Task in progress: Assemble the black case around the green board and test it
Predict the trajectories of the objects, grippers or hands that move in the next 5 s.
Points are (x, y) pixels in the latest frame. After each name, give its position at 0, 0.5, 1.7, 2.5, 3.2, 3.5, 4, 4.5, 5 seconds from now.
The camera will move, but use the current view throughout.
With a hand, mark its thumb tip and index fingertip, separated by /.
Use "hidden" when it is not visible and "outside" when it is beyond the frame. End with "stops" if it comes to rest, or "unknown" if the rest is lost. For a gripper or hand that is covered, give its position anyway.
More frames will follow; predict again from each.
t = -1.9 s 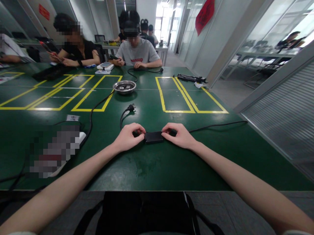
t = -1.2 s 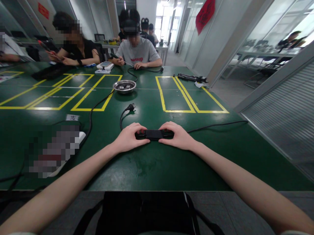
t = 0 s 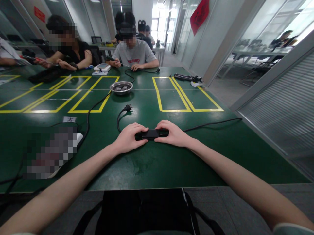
left hand: (146, 141)/(148, 133) (147, 141)/(149, 133) (147, 138)/(150, 131) (148, 141)/(149, 130) (151, 140)/(151, 130) (152, 141)/(152, 133) (151, 134)/(152, 139) (151, 140)/(149, 134) (150, 139)/(147, 133)
right hand: (155, 141)/(156, 134) (155, 135)/(154, 132) (153, 138)/(152, 132) (152, 140)/(152, 135) (151, 143)/(151, 136) (152, 141)/(151, 135) (157, 138)/(148, 136) (153, 142)/(148, 130) (154, 139)/(150, 131)

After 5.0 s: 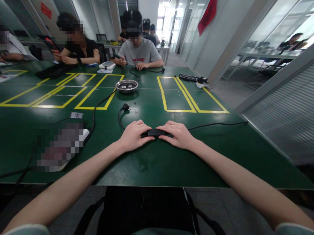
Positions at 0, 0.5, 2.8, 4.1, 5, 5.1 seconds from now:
green circuit board with black power cord: (156, 133) (172, 117) (214, 109) (204, 111) (159, 136) (159, 135)
black case top half: (156, 132) (173, 116) (213, 107) (200, 107) (158, 129) (157, 128)
black case bottom half: (156, 136) (172, 119) (212, 111) (201, 114) (161, 145) (161, 146)
left hand: (154, 138)/(152, 132) (149, 135)/(155, 124) (149, 138)/(153, 131) (149, 137)/(153, 131) (154, 142)/(157, 130) (154, 142)/(157, 129)
right hand: (159, 138)/(155, 130) (174, 115)/(174, 118) (211, 108)/(216, 109) (194, 113)/(199, 111) (163, 141)/(159, 134) (163, 140)/(161, 134)

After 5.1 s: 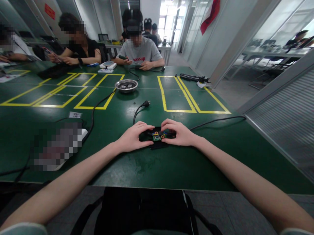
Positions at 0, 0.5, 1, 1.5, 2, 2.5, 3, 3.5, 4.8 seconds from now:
left hand: (152, 143)/(155, 129) (152, 145)/(155, 128) (152, 146)/(155, 130) (152, 149)/(156, 131) (151, 144)/(155, 132) (152, 141)/(155, 132) (152, 141)/(155, 133) (152, 141)/(156, 132) (146, 132)/(147, 132)
right hand: (162, 140)/(160, 135) (160, 140)/(159, 135) (160, 141)/(159, 136) (160, 141)/(158, 136) (159, 141)/(158, 135) (159, 141)/(159, 135) (159, 142)/(159, 136) (159, 141)/(158, 136) (162, 131)/(163, 132)

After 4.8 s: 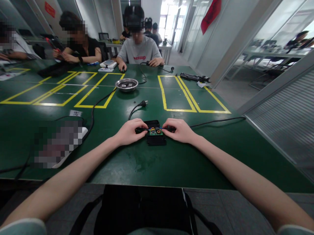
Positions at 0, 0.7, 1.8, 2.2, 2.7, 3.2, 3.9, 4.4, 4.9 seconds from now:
right hand: (162, 130)/(163, 131) (161, 136)/(160, 129) (162, 136)/(160, 125) (163, 134)/(161, 123) (162, 134)/(160, 123) (162, 135)/(161, 123) (169, 131)/(170, 133) (167, 133)/(168, 135) (164, 130)/(169, 135)

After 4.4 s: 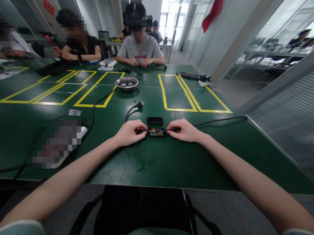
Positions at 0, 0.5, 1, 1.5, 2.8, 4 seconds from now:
left hand: (146, 133)/(147, 133) (147, 134)/(150, 133) (147, 134)/(147, 136) (147, 131)/(148, 132) (147, 132)/(152, 117) (148, 132)/(151, 123)
right hand: (168, 133)/(168, 135) (165, 130)/(169, 135) (165, 130)/(170, 134) (165, 127)/(167, 130) (163, 126)/(161, 119) (166, 122)/(165, 122)

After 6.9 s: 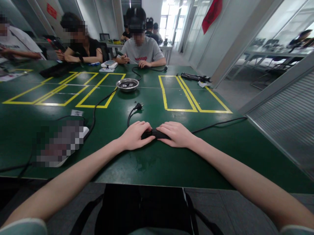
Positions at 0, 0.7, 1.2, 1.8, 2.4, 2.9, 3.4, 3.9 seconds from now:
green circuit board with black power cord: (158, 134) (160, 136) (159, 136) (156, 131) (157, 133) (154, 137) (154, 133) (210, 100)
black case top half: (158, 133) (160, 134) (159, 135) (156, 129) (157, 131) (154, 135) (154, 131) (211, 99)
black case bottom half: (158, 137) (160, 138) (159, 139) (156, 134) (157, 135) (154, 139) (154, 136) (210, 103)
left hand: (155, 137)/(150, 134) (156, 140)/(153, 136) (155, 139)/(154, 134) (159, 123)/(150, 136) (156, 134)/(152, 132) (155, 138)/(148, 137) (153, 133)/(151, 129) (153, 130)/(156, 128)
right hand: (158, 139)/(157, 133) (159, 140)/(157, 134) (159, 140)/(161, 135) (158, 135)/(157, 127) (157, 135)/(157, 134) (157, 139)/(158, 136) (157, 139)/(151, 128) (208, 100)/(211, 94)

